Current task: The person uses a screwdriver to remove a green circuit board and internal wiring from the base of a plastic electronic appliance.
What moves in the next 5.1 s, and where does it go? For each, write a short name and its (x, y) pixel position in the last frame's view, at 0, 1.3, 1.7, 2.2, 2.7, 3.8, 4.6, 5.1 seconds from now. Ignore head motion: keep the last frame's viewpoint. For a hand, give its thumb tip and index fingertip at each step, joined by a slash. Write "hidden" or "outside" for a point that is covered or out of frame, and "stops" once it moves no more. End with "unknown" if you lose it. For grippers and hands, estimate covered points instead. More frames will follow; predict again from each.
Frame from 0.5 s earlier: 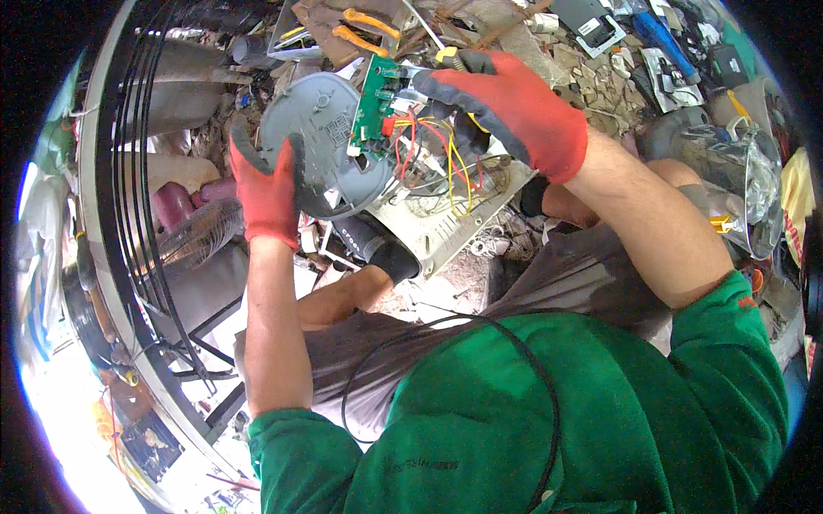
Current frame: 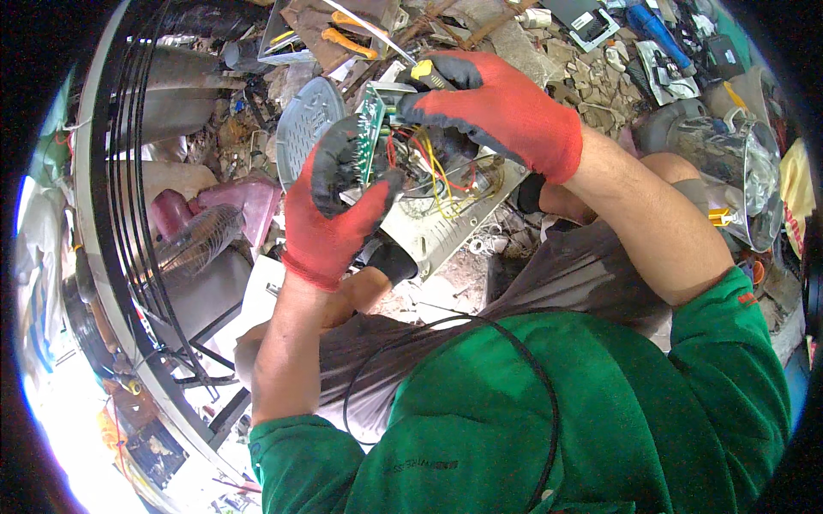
green circuit board: (370, 132) (351, 123) (321, 134) (325, 135) (358, 134) (355, 164) (352, 167) (343, 171)
yellow and black screwdriver: (424, 71) (423, 65) (424, 63) (411, 95) (412, 100) (393, 130) (385, 135) (392, 128)
off-white plastic appliance base: (444, 199) (444, 199) (444, 199) (444, 199) (444, 199) (428, 216) stops
red and yellow wires: (431, 161) (431, 161) (431, 161) (414, 169) (430, 180) (434, 214) (439, 214) (424, 203)
left hand: (383, 184)/(343, 127) (337, 168)/(318, 135) (277, 151)/(321, 130) (288, 147)/(330, 123) (348, 168)/(386, 137) (334, 174)/(335, 136) (329, 161)/(343, 130) (314, 145)/(343, 124)
right hand: (416, 107)/(406, 92) (420, 101)/(398, 85) (419, 95)/(397, 88) (398, 142)/(400, 131) (401, 143)/(393, 135) (397, 176)/(399, 164) (396, 174)/(392, 161) (397, 168)/(388, 152)

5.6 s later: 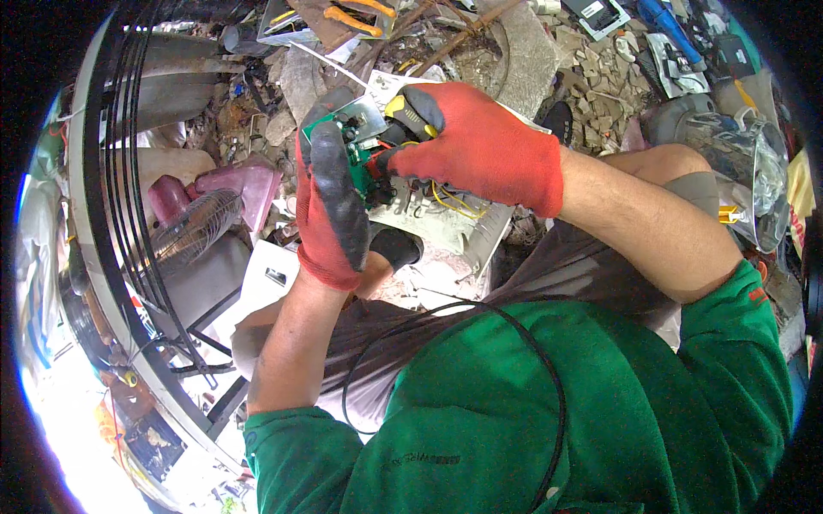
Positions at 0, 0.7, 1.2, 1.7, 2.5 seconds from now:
green circuit board: (352, 152) (357, 150) (365, 153) (304, 141) (300, 147)
yellow and black screwdriver: (396, 105) (401, 109) (399, 116) (422, 86) (432, 78)
red and yellow wires: (444, 195) (450, 191) (447, 198) (402, 152) (399, 141)
left hand: (329, 136)/(344, 104) (321, 131)/(351, 102) (334, 141)/(356, 114) (297, 138)/(301, 108) (249, 132)/(295, 95)
right hand: (392, 161)/(396, 144) (397, 149)/(407, 148) (395, 159)/(403, 153) (404, 137)/(403, 135) (418, 105)/(409, 112)

